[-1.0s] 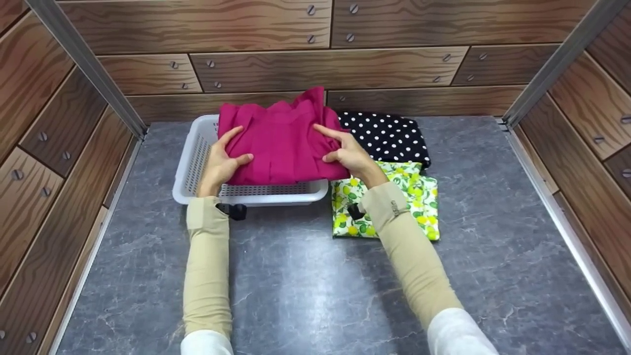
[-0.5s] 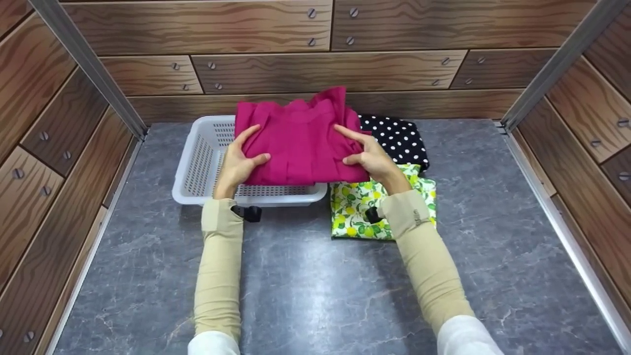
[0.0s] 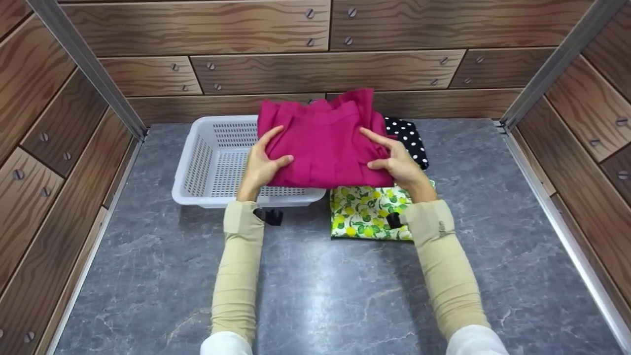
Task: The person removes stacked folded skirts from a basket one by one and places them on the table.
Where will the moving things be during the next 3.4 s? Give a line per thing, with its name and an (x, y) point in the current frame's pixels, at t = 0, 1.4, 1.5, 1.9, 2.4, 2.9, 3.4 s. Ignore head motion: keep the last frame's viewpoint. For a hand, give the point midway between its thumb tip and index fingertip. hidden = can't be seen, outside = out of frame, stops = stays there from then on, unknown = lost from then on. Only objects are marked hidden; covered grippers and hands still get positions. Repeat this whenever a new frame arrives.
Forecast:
folded magenta skirt: (323, 143) (396, 163) (403, 165) (427, 171) (456, 182) (476, 190) (489, 193)
left hand: (297, 148) (366, 168) (371, 169) (392, 178) (417, 189) (438, 197) (455, 204)
right hand: (372, 154) (443, 175) (449, 176) (472, 182) (499, 191) (520, 200) unknown

